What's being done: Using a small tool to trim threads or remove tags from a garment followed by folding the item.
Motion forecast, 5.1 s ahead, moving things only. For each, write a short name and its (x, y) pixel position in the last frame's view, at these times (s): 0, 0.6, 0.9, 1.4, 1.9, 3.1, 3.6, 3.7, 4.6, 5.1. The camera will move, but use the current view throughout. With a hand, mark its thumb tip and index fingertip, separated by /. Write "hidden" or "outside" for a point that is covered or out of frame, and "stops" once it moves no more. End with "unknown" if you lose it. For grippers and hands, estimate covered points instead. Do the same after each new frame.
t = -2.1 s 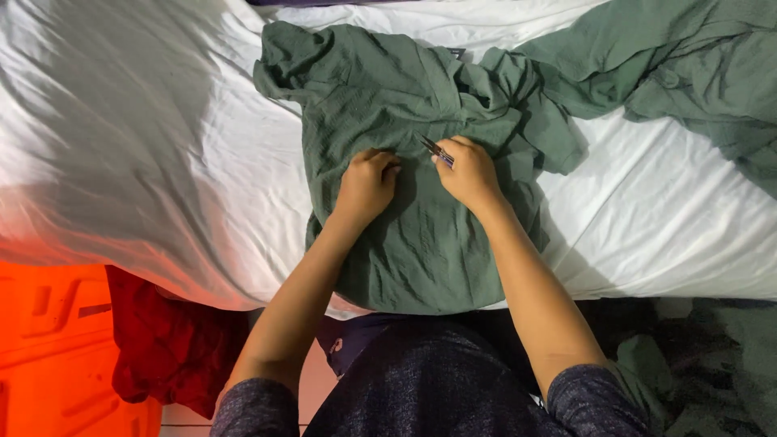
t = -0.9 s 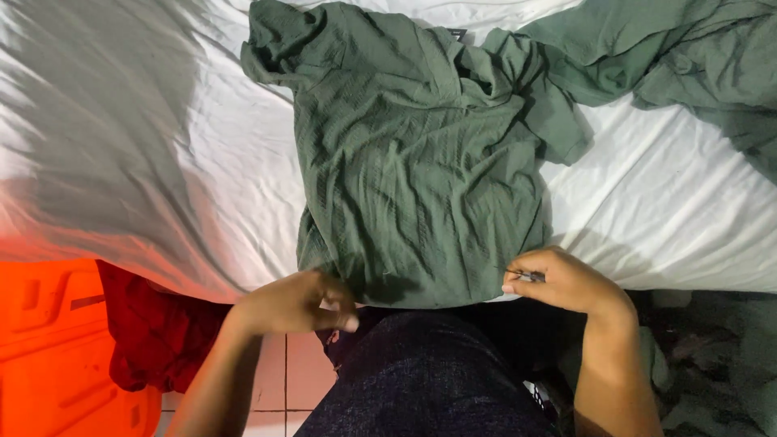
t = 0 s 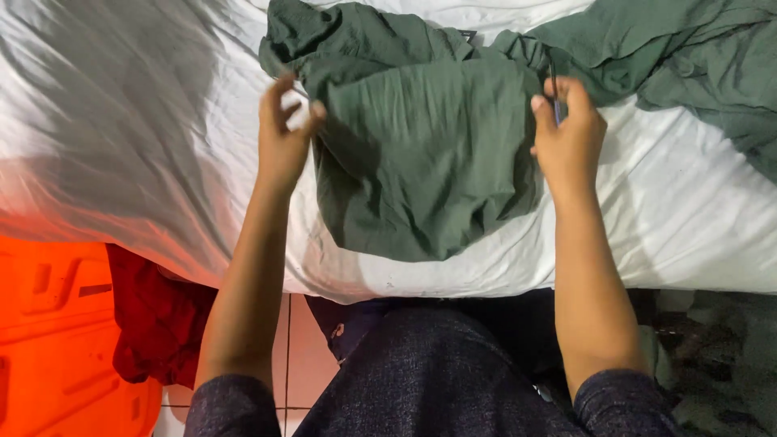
green collared shirt: (422, 136) (424, 134) (424, 138) (426, 145) (426, 145) (431, 147) (429, 145) (429, 133) (424, 133) (443, 58)
small thread snips: (556, 100) (422, 192) (401, 176) (515, 275) (505, 230) (484, 261) (488, 233) (495, 220) (545, 138) (568, 157)
left hand: (320, 112)/(292, 82) (364, 229)/(351, 220) (369, 179)/(373, 173) (381, 172)/(376, 173) (356, 260)/(349, 233) (374, 311)/(364, 318) (359, 226)/(360, 220) (342, 201)/(344, 196) (294, 150)/(279, 126) outside
right hand: (534, 104)/(544, 93) (423, 192)/(420, 183) (400, 174)/(398, 170) (487, 285)/(498, 288) (489, 246)/(505, 214) (458, 254)/(459, 269) (485, 238)/(486, 217) (493, 218)/(492, 205) (537, 166)/(555, 148) (649, 9)/(674, 12)

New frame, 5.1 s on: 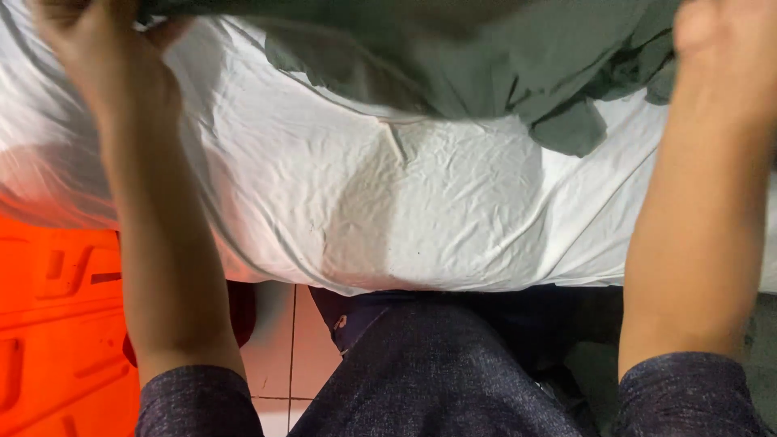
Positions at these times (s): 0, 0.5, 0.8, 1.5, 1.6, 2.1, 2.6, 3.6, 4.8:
green collared shirt: (449, 51) (426, 123) (426, 127) (426, 136) stops
small thread snips: (576, 152) (600, 172) (604, 195) (500, 194) (490, 194) (563, 254) (540, 235) (566, 268) (613, 222)
left hand: outside (267, 196)/(271, 190) (251, 213)/(251, 198) (431, 207)/(433, 198) (453, 223)/(454, 206) (492, 215)/(489, 210) (488, 212)/(487, 207) (478, 190)/(478, 192) (435, 218)/(442, 194)
right hand: outside/(686, 1) (578, 192)/(584, 175) (570, 205)/(584, 185) (492, 198)/(496, 190) (489, 192)/(491, 190) (539, 243)/(539, 246) (521, 225)/(524, 224) (546, 265)/(544, 278) (586, 215)/(573, 226)

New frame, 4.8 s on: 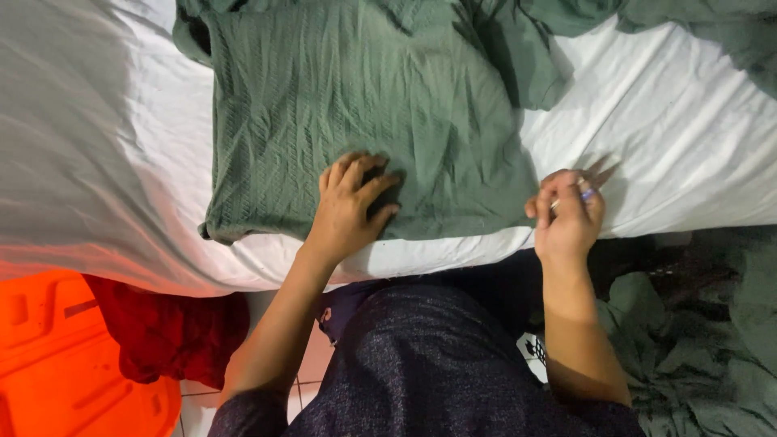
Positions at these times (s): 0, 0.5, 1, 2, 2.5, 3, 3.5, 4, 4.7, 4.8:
small thread snips: (589, 182) (506, 155) (476, 164) (479, 131) (490, 127) (537, 130) (537, 141) (530, 173) (387, 162) (360, 160)
left hand: (394, 206)/(396, 179) (257, 165)/(252, 164) (323, 144)/(326, 141) (279, 257)/(277, 251) (270, 141)/(223, 117) (246, 159)/(224, 149) (234, 186)/(216, 164) (268, 212)/(263, 201) (274, 137)/(277, 122) (287, 124)/(285, 112)
right hand: (560, 177)/(546, 191) (479, 161)/(494, 147) (458, 148)/(461, 148) (461, 129)/(453, 132) (471, 130)/(497, 112) (507, 132)/(513, 131) (507, 151)/(516, 144) (510, 176)/(518, 161) (382, 166)/(381, 160) (361, 164)/(359, 159)

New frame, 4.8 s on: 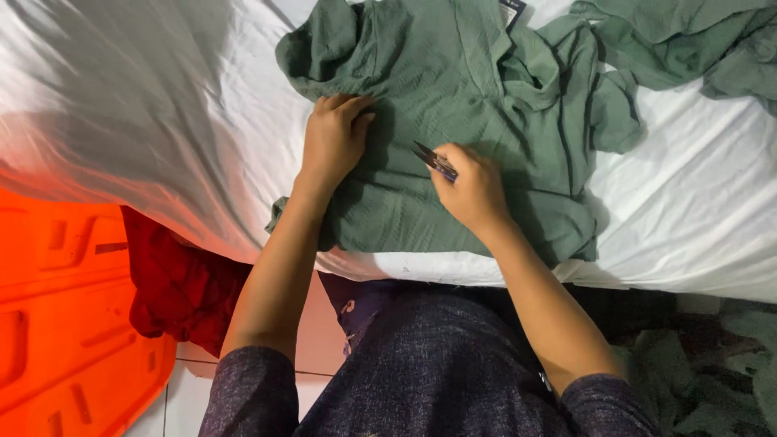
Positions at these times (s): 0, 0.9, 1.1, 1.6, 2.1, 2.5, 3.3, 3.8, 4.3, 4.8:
green collared shirt: (439, 131) (449, 141) (449, 141) (454, 141) (448, 146) (448, 149) (439, 162) (431, 172) (457, 130) (440, 139)
small thread snips: (435, 161) (537, 130) (589, 148) (564, 167) (599, 131) (612, 100) (523, 239) (579, 163) (729, 129) (537, 195)
left hand: (371, 113)/(372, 101) (372, 287)/(368, 289) (374, 211)/(366, 215) (333, 135)/(328, 108) (344, 115)/(337, 85) (304, 59)/(301, 53) (390, 201)/(383, 197) (434, 120)/(418, 72) (361, 13)/(359, 19) (464, 229)/(470, 193)
right hand: (434, 165)/(434, 160) (516, 132)/(507, 134) (561, 147)/(564, 146) (548, 169)/(568, 158) (571, 128)/(608, 108) (590, 94)/(607, 92) (500, 238)/(495, 231) (553, 162)/(569, 159) (672, 115)/(718, 104) (530, 202)/(542, 182)

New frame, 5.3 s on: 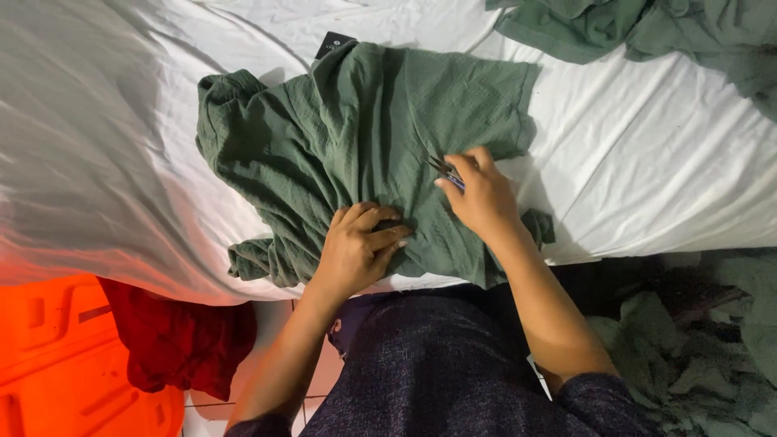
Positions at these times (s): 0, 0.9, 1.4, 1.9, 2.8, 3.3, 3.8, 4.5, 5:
green collared shirt: (370, 160) (381, 173) (378, 174) (382, 175) (378, 173) (387, 176) (381, 175) (378, 176) (374, 173)
small thread snips: (447, 174) (490, 124) (537, 145) (483, 133) (410, 177) (476, 162) (399, 172) (343, 139) (389, 256)
left hand: (407, 239)/(409, 234) (403, 177)/(402, 144) (409, 183)/(387, 152) (412, 182)/(400, 143) (239, 145)/(222, 152) (231, 211)/(206, 207) (276, 187)/(270, 200) (227, 214)/(183, 182) (254, 188)/(250, 173)
right hand: (444, 187)/(451, 161) (481, 124)/(502, 111) (522, 140)/(528, 130) (462, 133)/(478, 118) (401, 181)/(407, 148) (473, 168)/(470, 149) (400, 174)/(393, 168) (329, 140)/(333, 139) (369, 256)/(368, 259)

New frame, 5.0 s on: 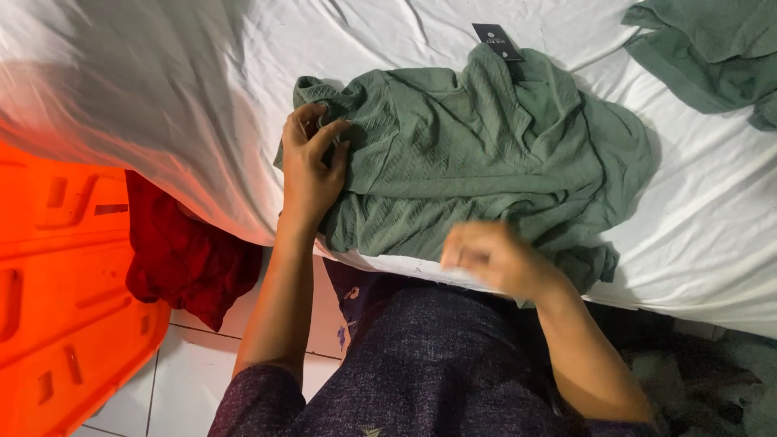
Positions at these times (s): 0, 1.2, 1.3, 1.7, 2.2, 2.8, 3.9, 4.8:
small thread snips: (471, 257) (505, 111) (529, 104) (477, 288) (471, 138) (583, 107) (576, 118) (567, 126)
left hand: (341, 141)/(346, 125) (394, 261)/(390, 249) (398, 214)/(394, 210) (444, 151)/(457, 117) (439, 172)/(442, 149) (406, 115)/(393, 56) (399, 271)/(406, 264) (419, 170)/(420, 176)
right hand: (450, 251)/(446, 253) (489, 115)/(486, 117) (506, 115)/(503, 121) (461, 288)/(452, 283) (464, 147)/(470, 132) (554, 127)/(588, 100) (543, 133)/(585, 101) (543, 135)/(575, 117)

